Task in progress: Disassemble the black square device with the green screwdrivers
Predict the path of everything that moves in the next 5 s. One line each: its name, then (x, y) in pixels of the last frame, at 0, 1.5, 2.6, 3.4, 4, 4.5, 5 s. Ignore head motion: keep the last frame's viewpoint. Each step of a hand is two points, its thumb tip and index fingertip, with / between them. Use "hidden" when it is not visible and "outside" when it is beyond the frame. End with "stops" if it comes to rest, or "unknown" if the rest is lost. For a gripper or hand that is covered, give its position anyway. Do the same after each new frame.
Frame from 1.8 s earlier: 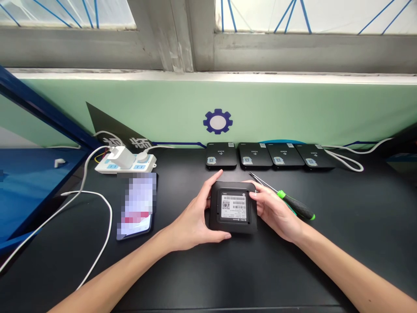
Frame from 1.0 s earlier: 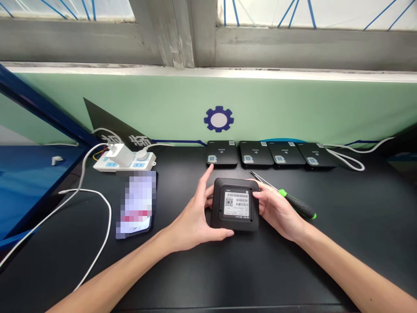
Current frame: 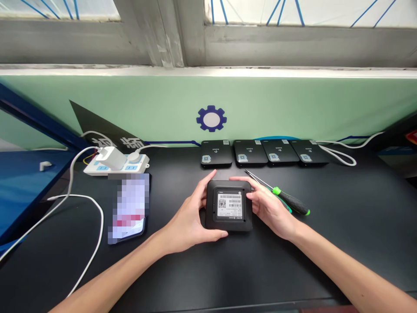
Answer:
black square device: (229, 205) (231, 211) (215, 199) (221, 203) (222, 203) (223, 202) (228, 198)
left hand: (228, 234)/(216, 171) (232, 237)/(223, 175) (211, 190)/(213, 170) (207, 179)/(224, 182) (206, 184)/(222, 187) (198, 214)/(218, 186) (210, 227)/(226, 187)
right hand: (243, 193)/(231, 181) (240, 191)/(231, 184) (243, 194)/(236, 172) (234, 196)/(231, 195) (235, 194)/(228, 193) (236, 195)/(228, 187) (240, 191)/(236, 183)

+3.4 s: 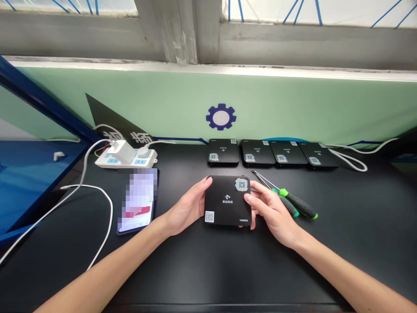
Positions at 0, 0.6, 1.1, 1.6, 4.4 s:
black square device: (228, 201) (229, 201) (230, 200) (236, 196) (233, 194)
left hand: (215, 176)/(232, 180) (215, 181)/(230, 185) (206, 210)/(225, 183) (219, 223)/(234, 185) (218, 199)/(229, 170)
right hand: (242, 194)/(238, 194) (242, 193)/(235, 191) (243, 193)/(235, 186) (248, 189)/(243, 182) (247, 190)/(240, 183)

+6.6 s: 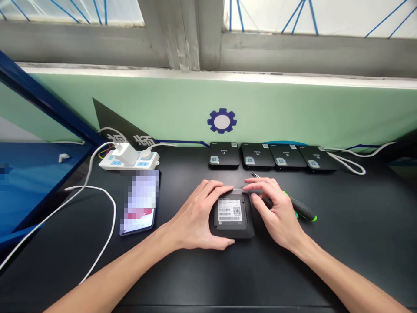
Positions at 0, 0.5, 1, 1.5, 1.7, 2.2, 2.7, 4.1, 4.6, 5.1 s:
long lime-green and black screwdriver: (288, 197) (288, 197) (292, 191) (313, 190) (320, 195) (307, 201) (303, 192) hidden (302, 188) (298, 183)
short teal-green and black screwdriver: hidden (272, 196) (272, 196) (272, 196) (272, 196) (272, 196) (267, 182) (273, 184) stops
left hand: (227, 238)/(234, 189) (231, 250)/(236, 195) (237, 237)/(235, 194) (234, 241)/(238, 194) (232, 243)/(238, 195) (233, 243)/(238, 193) (233, 243)/(237, 193) (227, 242)/(242, 188) (229, 244)/(238, 180) (230, 244)/(238, 180)
right hand: (251, 192)/(244, 192) (296, 193)/(293, 190) (300, 193)/(295, 195) (315, 162)/(309, 168) (304, 151)/(301, 169) (263, 193)/(268, 192) (263, 189)/(267, 179) unknown

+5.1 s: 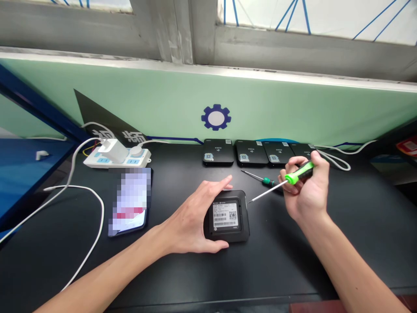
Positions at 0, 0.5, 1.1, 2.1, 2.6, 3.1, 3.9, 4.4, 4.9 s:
long lime-green and black screwdriver: (291, 179) (284, 179) (272, 186) (247, 188) (249, 189) (248, 187) (250, 182) (248, 184) (245, 183)
right hand: (311, 149)/(294, 165) (301, 148)/(286, 167) (294, 155)/(283, 176) (242, 179)/(269, 185) (239, 181)/(270, 187) (236, 176)/(253, 172) (240, 178)/(245, 167) (248, 178)/(247, 171) (238, 175)/(237, 156)

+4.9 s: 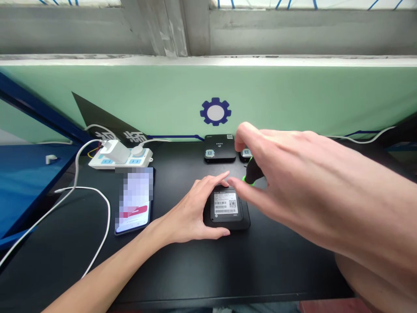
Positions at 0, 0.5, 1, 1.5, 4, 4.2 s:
right hand: (238, 171)/(237, 151) (253, 169)/(251, 167) (243, 169)/(248, 163) (243, 165)/(249, 165) unknown

